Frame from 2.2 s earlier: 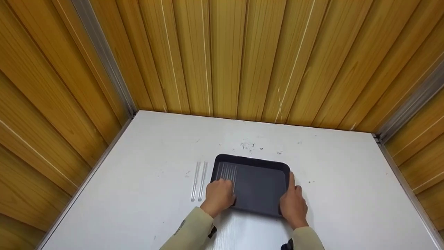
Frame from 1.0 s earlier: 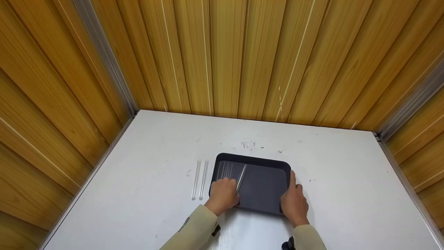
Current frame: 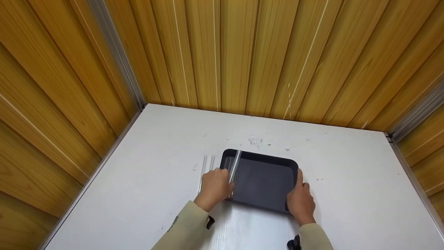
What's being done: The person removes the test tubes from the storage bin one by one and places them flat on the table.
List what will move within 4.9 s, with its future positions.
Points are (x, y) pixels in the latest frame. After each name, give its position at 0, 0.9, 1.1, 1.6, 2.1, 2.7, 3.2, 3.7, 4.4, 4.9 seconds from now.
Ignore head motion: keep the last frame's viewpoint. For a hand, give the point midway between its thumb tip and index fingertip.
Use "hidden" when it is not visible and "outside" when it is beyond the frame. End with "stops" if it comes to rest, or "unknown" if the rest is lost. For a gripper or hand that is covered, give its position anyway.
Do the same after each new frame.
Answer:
clear glass test tube: (234, 167) (221, 164) (220, 164) (214, 166) (211, 170) (208, 172) stops
left hand: (232, 186) (219, 182) (217, 182) (212, 185) (210, 188) (209, 186) (209, 185) (208, 184) (212, 184) (217, 184)

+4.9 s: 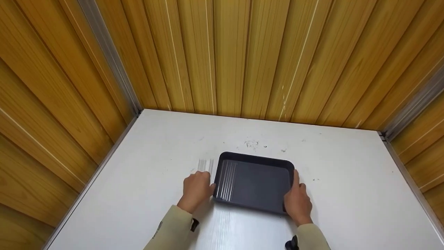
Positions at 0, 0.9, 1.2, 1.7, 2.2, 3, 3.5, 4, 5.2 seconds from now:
clear glass test tube: (230, 182) (230, 182) (230, 182) (233, 180) (237, 181) (242, 180) (237, 175) (229, 172) (215, 171)
left hand: (215, 187) (230, 190) (231, 191) (231, 192) (233, 195) (235, 195) (233, 192) (227, 190) (216, 188)

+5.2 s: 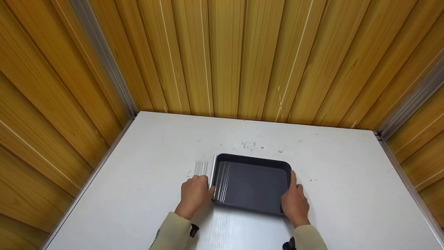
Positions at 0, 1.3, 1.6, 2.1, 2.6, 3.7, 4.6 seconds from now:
clear glass test tube: (212, 173) (204, 176) (203, 179) (204, 180) (204, 180) (207, 173) (207, 173)
clear glass test tube: (223, 183) (223, 183) (223, 183) (223, 183) (223, 183) (223, 183) (244, 179)
left hand: (213, 191) (204, 191) (202, 191) (204, 190) (205, 192) (218, 184) (227, 193)

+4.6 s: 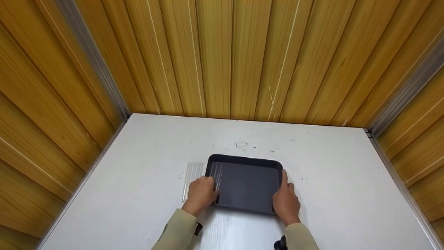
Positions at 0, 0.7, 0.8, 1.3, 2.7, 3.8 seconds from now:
clear glass test tube: (219, 181) (225, 180) (225, 181) (224, 180) (214, 174) (189, 174)
left hand: (218, 193) (222, 195) (222, 195) (220, 196) (211, 191) (189, 192)

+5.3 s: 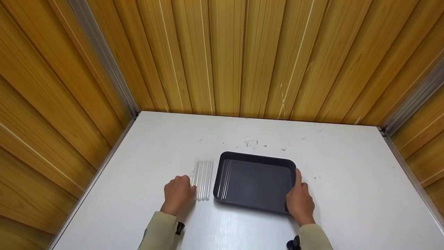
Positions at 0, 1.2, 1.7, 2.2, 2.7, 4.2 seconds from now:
left hand: (196, 190) (195, 189) (198, 188) (206, 186) (211, 184) (226, 190)

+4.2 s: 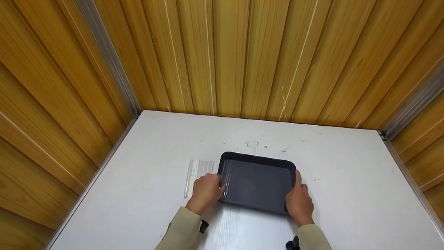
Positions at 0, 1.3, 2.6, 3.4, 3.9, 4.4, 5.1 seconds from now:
clear glass test tube: (225, 180) (226, 178) (234, 177) (235, 176) (235, 174) (234, 172) (227, 171)

